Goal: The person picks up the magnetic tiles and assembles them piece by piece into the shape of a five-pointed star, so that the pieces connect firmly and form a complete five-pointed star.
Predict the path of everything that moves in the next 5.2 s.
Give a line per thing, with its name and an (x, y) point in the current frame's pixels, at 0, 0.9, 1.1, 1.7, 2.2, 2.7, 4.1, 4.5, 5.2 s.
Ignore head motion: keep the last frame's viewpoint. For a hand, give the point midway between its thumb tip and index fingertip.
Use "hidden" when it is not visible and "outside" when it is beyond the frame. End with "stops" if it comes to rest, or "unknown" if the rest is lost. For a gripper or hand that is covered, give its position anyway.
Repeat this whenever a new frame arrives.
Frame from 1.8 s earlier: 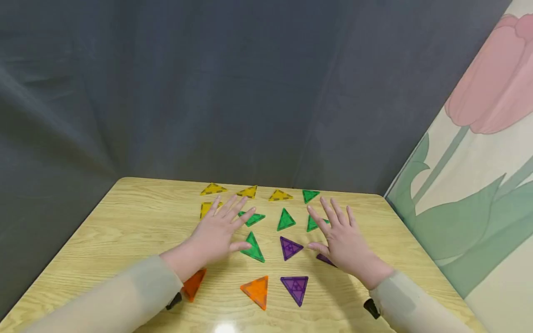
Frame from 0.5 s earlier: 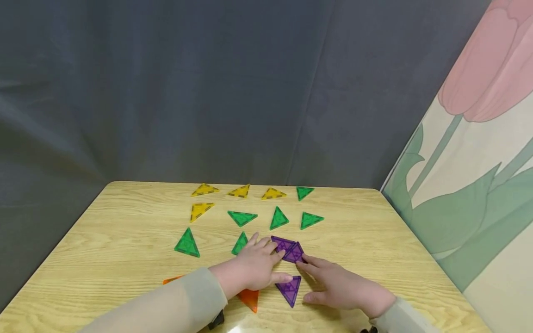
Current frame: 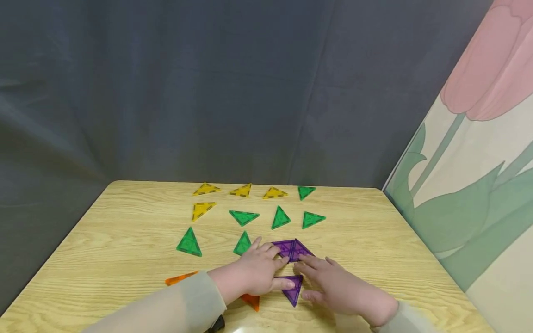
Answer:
purple triangle tile: (284, 249) (283, 249) (283, 251) (281, 254) (282, 260) (283, 260) (300, 281) (311, 275) (307, 271)
purple triangle tile: (301, 251) (298, 249) (294, 247) (296, 254) (297, 267) (297, 267) (299, 263) (300, 258) (296, 255)
purple triangle tile: (293, 290) (319, 262) (312, 260) (318, 255) (308, 256) (306, 256) (290, 250) (286, 261) (283, 260)
orange triangle tile: (252, 301) (252, 301) (252, 301) (252, 301) (252, 301) (252, 301) (265, 284) (276, 282) (277, 270)
left hand: (298, 271) (300, 274) (300, 276) (297, 279) (295, 282) (294, 283) (276, 314) (285, 308) (231, 303)
right hand: (303, 281) (321, 281) (314, 279) (321, 272) (317, 266) (312, 266) (299, 275) (313, 273) (307, 269)

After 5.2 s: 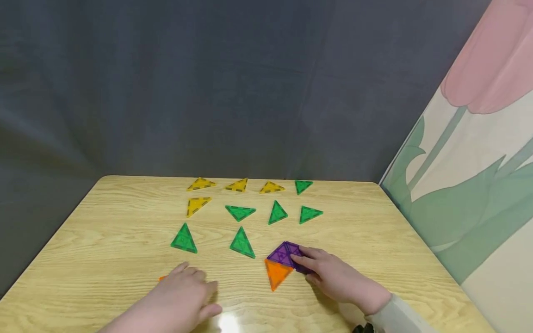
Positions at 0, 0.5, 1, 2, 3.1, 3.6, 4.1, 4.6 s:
purple triangle tile: (305, 267) (307, 266) (310, 268) (312, 267) hidden (303, 248) stops
purple triangle tile: (294, 252) (294, 253) (296, 253) (297, 254) (290, 240) stops
purple triangle tile: (281, 256) (279, 256) (281, 257) (282, 258) hidden (266, 246) stops
orange triangle tile: (163, 278) (190, 287) (266, 328) (314, 285) hidden (308, 265) stops
green triangle tile: (184, 240) (184, 240) (184, 240) (184, 240) (183, 239) (194, 241) (205, 246) (211, 248)
green triangle tile: (242, 244) (242, 244) (242, 244) (242, 244) (240, 243) (233, 244) (227, 272) (222, 264)
left hand: (227, 302) (200, 314) outside (326, 311) (196, 251) (206, 255) (210, 258) (213, 261)
right hand: (305, 265) (308, 249) (306, 244) (308, 244) (252, 249) (231, 267) (236, 302) (239, 282)

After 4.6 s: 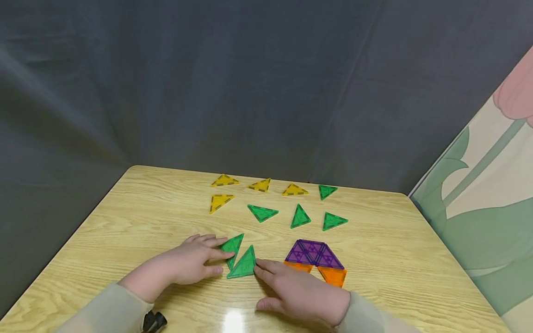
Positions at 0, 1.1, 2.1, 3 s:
green triangle tile: (244, 265) (243, 250) stops
green triangle tile: (262, 213) (262, 213) (250, 213) (242, 212)
yellow triangle tile: (219, 201) (219, 201) hidden (232, 206)
left hand: (234, 261) (226, 252) unknown
right hand: (260, 286) (260, 248) (253, 226) (249, 223)

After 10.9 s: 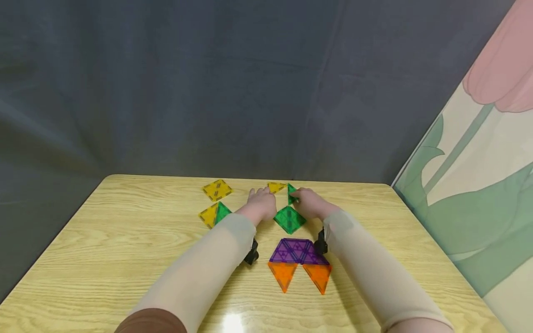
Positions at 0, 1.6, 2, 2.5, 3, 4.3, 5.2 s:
purple triangle tile: (314, 258) (311, 257) (293, 286) (291, 289) stops
purple triangle tile: (297, 247) (296, 248) (278, 275) (272, 279) stops
purple triangle tile: (282, 254) (284, 256) (264, 285) (256, 290) stops
orange triangle tile: (283, 274) (285, 276) (262, 311) (255, 316) stops
orange triangle tile: (318, 276) (318, 278) (299, 310) (296, 314) (296, 313) (295, 314) (291, 317)
left hand: (279, 206) (276, 271) (263, 320) (228, 290) (238, 298) (236, 288) (238, 288)
right hand: (298, 199) (332, 269) (309, 314) (330, 293) (326, 294) (324, 290) (321, 288)

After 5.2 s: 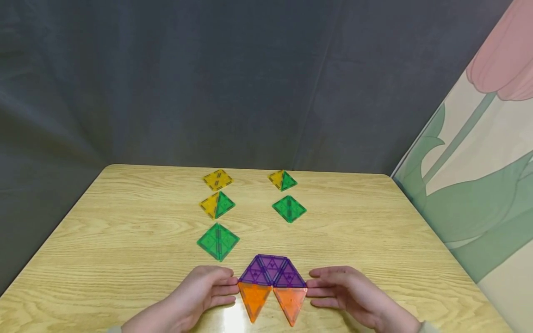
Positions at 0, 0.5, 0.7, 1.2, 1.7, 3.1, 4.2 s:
orange triangle tile: (255, 299) (255, 299) (255, 300) (255, 301) (256, 299) (259, 288) (260, 288)
orange triangle tile: (291, 302) (290, 302) (290, 303) (288, 305) (289, 301) (282, 290) (283, 289)
left hand: (238, 275) (251, 278) (254, 279) (253, 280) (252, 277) (250, 277) (230, 254)
right hand: (320, 275) (309, 278) (306, 279) (304, 288) (305, 282) (299, 285) (307, 253)

